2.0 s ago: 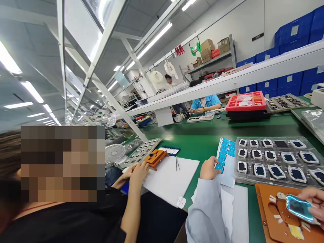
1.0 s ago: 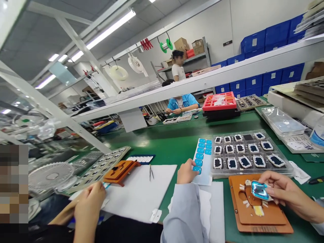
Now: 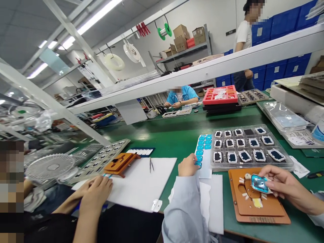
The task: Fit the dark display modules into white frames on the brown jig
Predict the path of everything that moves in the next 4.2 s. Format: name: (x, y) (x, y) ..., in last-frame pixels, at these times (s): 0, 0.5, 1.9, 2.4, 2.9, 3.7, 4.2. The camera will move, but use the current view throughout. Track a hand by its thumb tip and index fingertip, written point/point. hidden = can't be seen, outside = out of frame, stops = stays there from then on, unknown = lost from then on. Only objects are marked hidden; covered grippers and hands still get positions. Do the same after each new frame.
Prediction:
white frame with blue film: (260, 184) (264, 177) hidden (249, 131) stops
white frame with blue film: (218, 157) (218, 157) (218, 157) (218, 155) (220, 157) (262, 176) (261, 178)
dark display module: (198, 164) hidden (253, 192) (255, 189) stops
left hand: (197, 168)/(196, 162) (230, 166)/(234, 167) (250, 198)/(254, 196) (255, 205)/(254, 194) (255, 212)/(258, 195) (257, 214)/(258, 196) (254, 204)/(256, 193)
right hand: (264, 181)/(259, 179) (269, 174)/(263, 171) (246, 137)/(246, 135) (225, 154)/(221, 153) (218, 163)/(215, 161) (266, 189)/(267, 184) (268, 187)/(262, 178)

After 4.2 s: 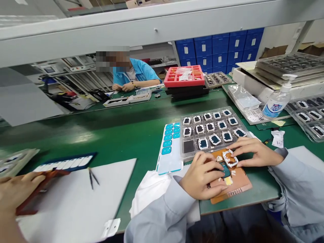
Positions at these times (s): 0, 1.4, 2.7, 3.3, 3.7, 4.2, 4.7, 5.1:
white frame with blue film: (230, 159) (223, 169) (225, 169) (222, 171) (189, 146) stops
left hand: (226, 186)/(227, 175) (227, 180)/(221, 162) (228, 181)/(223, 162) (227, 179)/(223, 161) (195, 144)/(187, 135) (192, 143)/(186, 135) (170, 145)/(164, 144) (169, 151)/(163, 144)
right hand: (236, 165)/(231, 159) (229, 177)/(227, 169) (232, 176)/(226, 158) (228, 176)/(226, 170) (227, 177)/(222, 164) (230, 173)/(223, 159) (230, 170)/(224, 163) (231, 170)/(225, 161)

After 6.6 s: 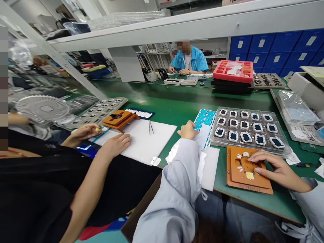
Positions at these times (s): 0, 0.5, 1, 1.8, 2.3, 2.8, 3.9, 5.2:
white frame with blue film: (245, 125) (245, 125) (243, 125) (260, 153) (261, 156) (259, 159) (258, 157) (248, 162)
dark display module: (197, 127) (199, 124) (243, 163) (243, 165) (250, 164) (249, 166) (249, 166) (247, 163)
left hand: (198, 132)/(195, 128) (198, 127)/(198, 119) (240, 161)/(245, 166) (240, 173)/(243, 168) (243, 165)/(251, 166) (243, 174)/(249, 168) (244, 173)/(250, 169) (248, 176)/(247, 155)
right hand: (255, 168)/(250, 163) (256, 169)/(252, 166) (247, 128)/(241, 127) (266, 156)/(263, 155) (261, 165)/(262, 162) (263, 171)/(260, 165) (259, 166)/(259, 157) (251, 172)/(249, 160)

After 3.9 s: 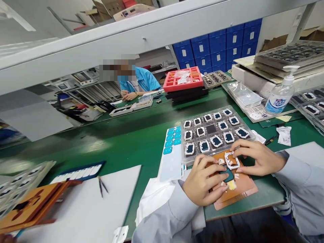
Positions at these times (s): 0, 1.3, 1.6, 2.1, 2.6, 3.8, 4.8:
white frame with blue film: (232, 160) (225, 171) (226, 171) (226, 171) (228, 171) (245, 152) (244, 151)
left hand: (227, 186)/(231, 177) (232, 187)/(222, 163) (231, 187)/(221, 163) (230, 183)/(222, 164) (233, 187)/(227, 161) (180, 142)/(172, 142) (180, 142)/(173, 140)
right hand: (237, 169)/(234, 159) (233, 181)/(226, 168) (233, 182)/(226, 168) (233, 182)/(227, 170) (232, 180)/(228, 168) (255, 150)/(240, 143) (254, 147)/(240, 141)

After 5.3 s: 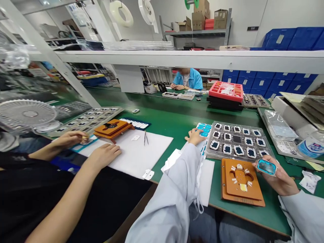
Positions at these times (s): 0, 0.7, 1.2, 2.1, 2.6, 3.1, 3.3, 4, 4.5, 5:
white frame with blue film: (266, 167) (266, 167) (265, 168) (265, 166) (266, 165) (269, 167) (269, 167) (268, 164) (248, 143) (236, 138)
dark display module: hidden hidden (208, 138) (242, 177) stops
white wiping cloth: (173, 161) (173, 161) (173, 161) (173, 161) (173, 161) (180, 170) (183, 173) (172, 163) stops
left hand: (203, 131)/(201, 130) (206, 139)/(203, 134) (213, 137)/(213, 134) (244, 182)/(242, 180) (245, 199)/(245, 182) unknown
right hand: (276, 170)/(262, 161) (276, 170)/(263, 159) (275, 171)/(262, 161) (274, 170)/(261, 159) (277, 170)/(263, 160) (280, 169)/(265, 160) (281, 169)/(266, 160) (279, 167)/(265, 158) (246, 147)/(247, 139) (232, 141)/(229, 137)

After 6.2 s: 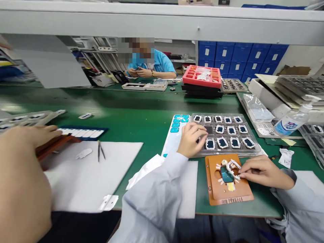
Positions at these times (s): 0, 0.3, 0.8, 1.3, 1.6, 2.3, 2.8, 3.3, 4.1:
white frame with blue film: (234, 169) (235, 170) (234, 167) (229, 172) (228, 172) (227, 172) (227, 173) (235, 170) (232, 168)
left hand: (205, 134)/(206, 135) (219, 155)/(220, 152) (227, 175)/(228, 164) (232, 189)/(224, 163) (234, 187)/(223, 166) (234, 187)/(225, 165) (232, 187)/(224, 167) (237, 191)/(238, 157) (235, 178)/(229, 164)
right hand: (241, 174)/(241, 176) (240, 174)/(240, 172) (237, 177)/(236, 167) (234, 185)/(231, 172) (232, 188)/(230, 174) (234, 184)/(232, 172) (231, 184)/(232, 172) (236, 181)/(236, 165) (242, 173)/(235, 167)

